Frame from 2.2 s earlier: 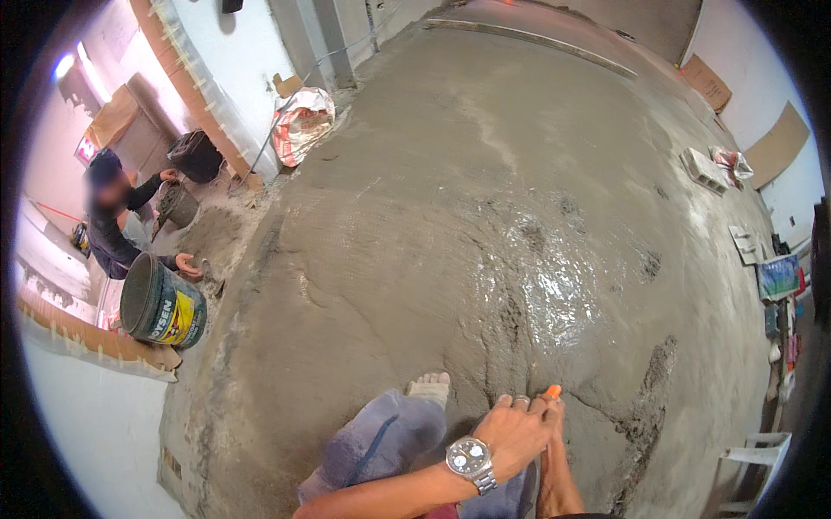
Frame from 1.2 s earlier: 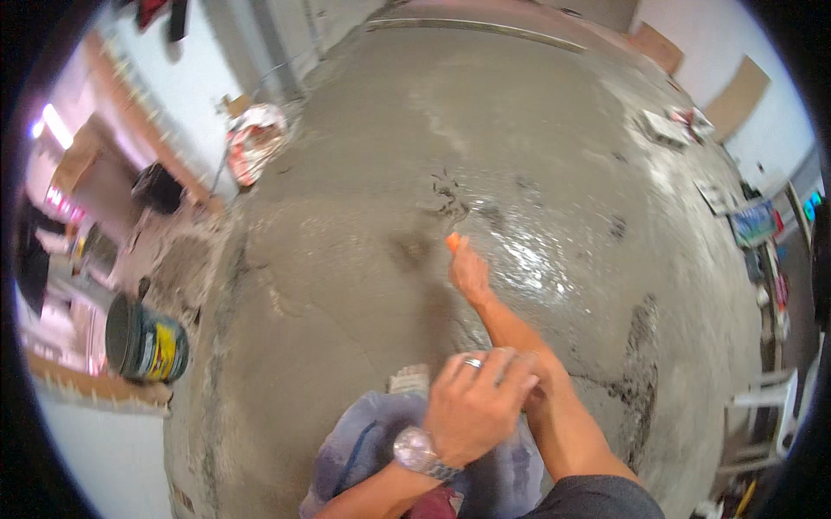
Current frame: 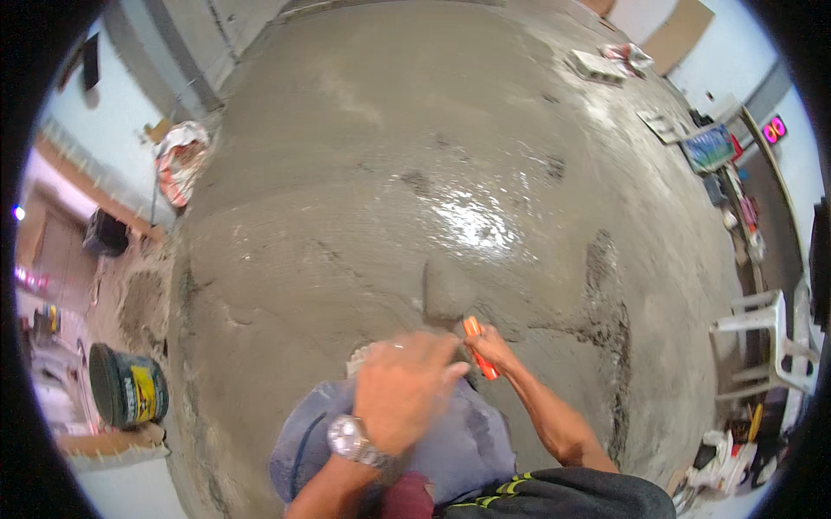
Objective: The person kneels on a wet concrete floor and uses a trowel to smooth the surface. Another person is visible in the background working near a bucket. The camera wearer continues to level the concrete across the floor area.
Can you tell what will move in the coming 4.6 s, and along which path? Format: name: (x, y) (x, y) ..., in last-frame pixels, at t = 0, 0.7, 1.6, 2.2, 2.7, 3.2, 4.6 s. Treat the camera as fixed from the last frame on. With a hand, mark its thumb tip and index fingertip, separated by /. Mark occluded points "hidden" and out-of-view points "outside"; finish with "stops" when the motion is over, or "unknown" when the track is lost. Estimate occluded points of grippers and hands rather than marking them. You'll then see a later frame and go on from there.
trowel with orange handle: (465, 317) (339, 211) (491, 378) (561, 251) (516, 423) (478, 363) (604, 289)
left hand: (458, 369)/(453, 343) (441, 355)/(442, 332) (432, 347)/(435, 322) (451, 354)/(457, 329) (398, 363)/(396, 338) (435, 372)/(439, 347) (466, 369)/(475, 345)
right hand: (464, 339)/(468, 343) (355, 229)/(355, 218) (490, 392)/(495, 399) (558, 281)/(564, 274) (523, 428)/(529, 423) (479, 375)/(488, 376) (595, 315)/(602, 309)

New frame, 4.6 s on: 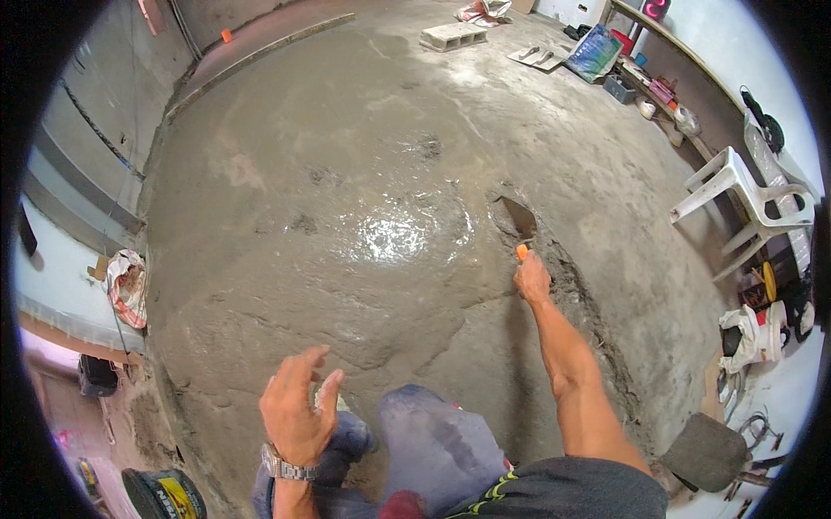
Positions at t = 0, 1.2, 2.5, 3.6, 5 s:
trowel with orange handle: (522, 237) (546, 343) (487, 303) (239, 328) (211, 347)
left hand: (333, 377)/(324, 354) (351, 377)/(337, 351) (334, 451)/(328, 435) (273, 414)/(267, 394) (240, 415)/(234, 392)
right hand: (525, 267)/(531, 258) (544, 374)/(552, 367) (485, 334)/(494, 328) (253, 352)/(259, 343) (219, 364)/(224, 363)

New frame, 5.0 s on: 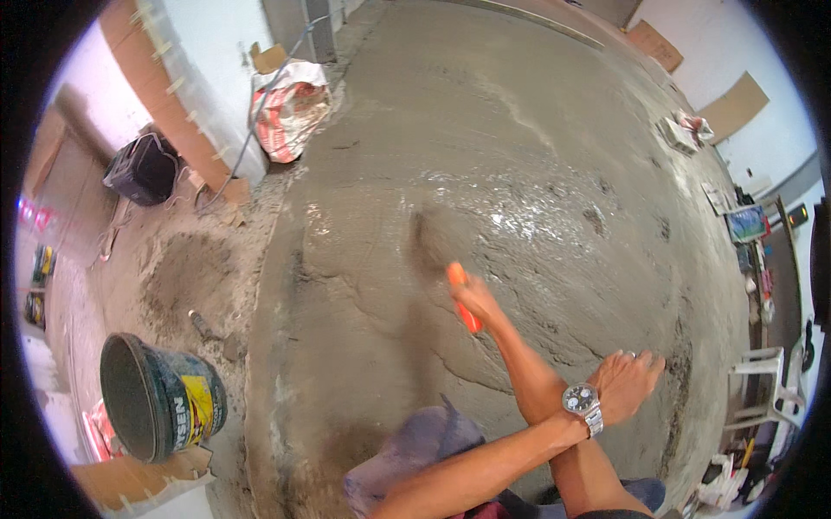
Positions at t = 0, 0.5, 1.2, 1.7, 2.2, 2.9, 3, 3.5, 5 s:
trowel with orange handle: (452, 265) (550, 279) (532, 386) (448, 282) (370, 211) (443, 346) (462, 346) (510, 393) (462, 388)
left hand: (643, 386)/(651, 363) (642, 351)/(642, 325) (643, 407)/(655, 391) (642, 373)/(645, 349) (586, 319)/(578, 284) (583, 313)/(576, 281) (576, 305)/(568, 275) (552, 263)/(537, 238) (562, 291)/(550, 260)
right hand: (454, 291)/(458, 293) (541, 310)/(544, 306) (523, 405)/(526, 406) (452, 314)/(452, 316) (377, 253)/(384, 239) (444, 361)/(450, 349) (458, 361)/(464, 351) (521, 397)/(534, 391) (479, 360)/(488, 357)

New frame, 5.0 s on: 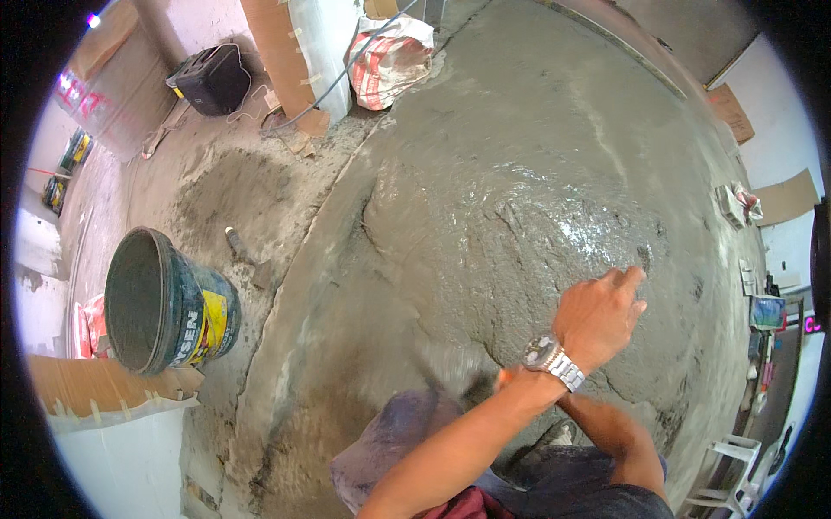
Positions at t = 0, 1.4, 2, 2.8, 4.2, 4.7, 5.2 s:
trowel with orange handle: (488, 378) (570, 213) (538, 388) (642, 267) (587, 215) (544, 189) (475, 184)
left hand: (637, 305)/(635, 275) (646, 301)/(648, 272) (640, 265)/(636, 238) (641, 289)/(638, 263) (604, 315)/(604, 287) (598, 300)/(594, 269) (593, 287)/(588, 254)
right hand: (513, 355)/(522, 354) (571, 247)/(577, 245) (548, 396)/(556, 400) (632, 288)/(636, 287) (569, 233)/(580, 227) (527, 209)/(536, 202) (473, 210)/(477, 203)

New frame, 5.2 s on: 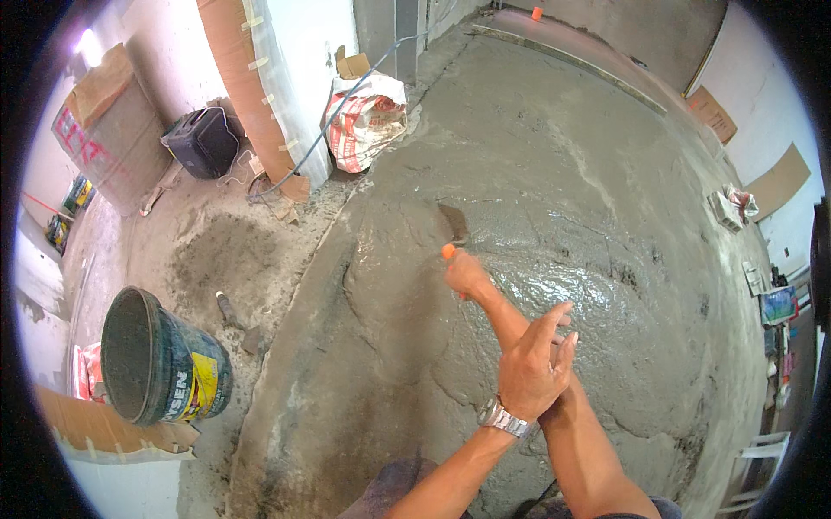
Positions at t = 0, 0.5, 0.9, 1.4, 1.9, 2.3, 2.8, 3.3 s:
trowel with orange handle: (453, 241) (455, 257) (631, 297) (567, 278) (656, 333) (677, 377) (756, 435) (658, 490)
left hand: (574, 339)/(566, 305) (578, 341)/(572, 308) (573, 341)/(569, 309) (605, 351)/(604, 326) (613, 357)/(613, 333) (599, 351)/(599, 325) (626, 378)/(631, 356) (632, 416)/(641, 396)
right hand: (452, 268)/(458, 260) (473, 290)/(473, 273) (612, 314)/(623, 308) (558, 318)/(566, 304) (650, 332)/(649, 335) (668, 383)/(669, 388) (719, 461)/(735, 457) (624, 502)/(628, 506)

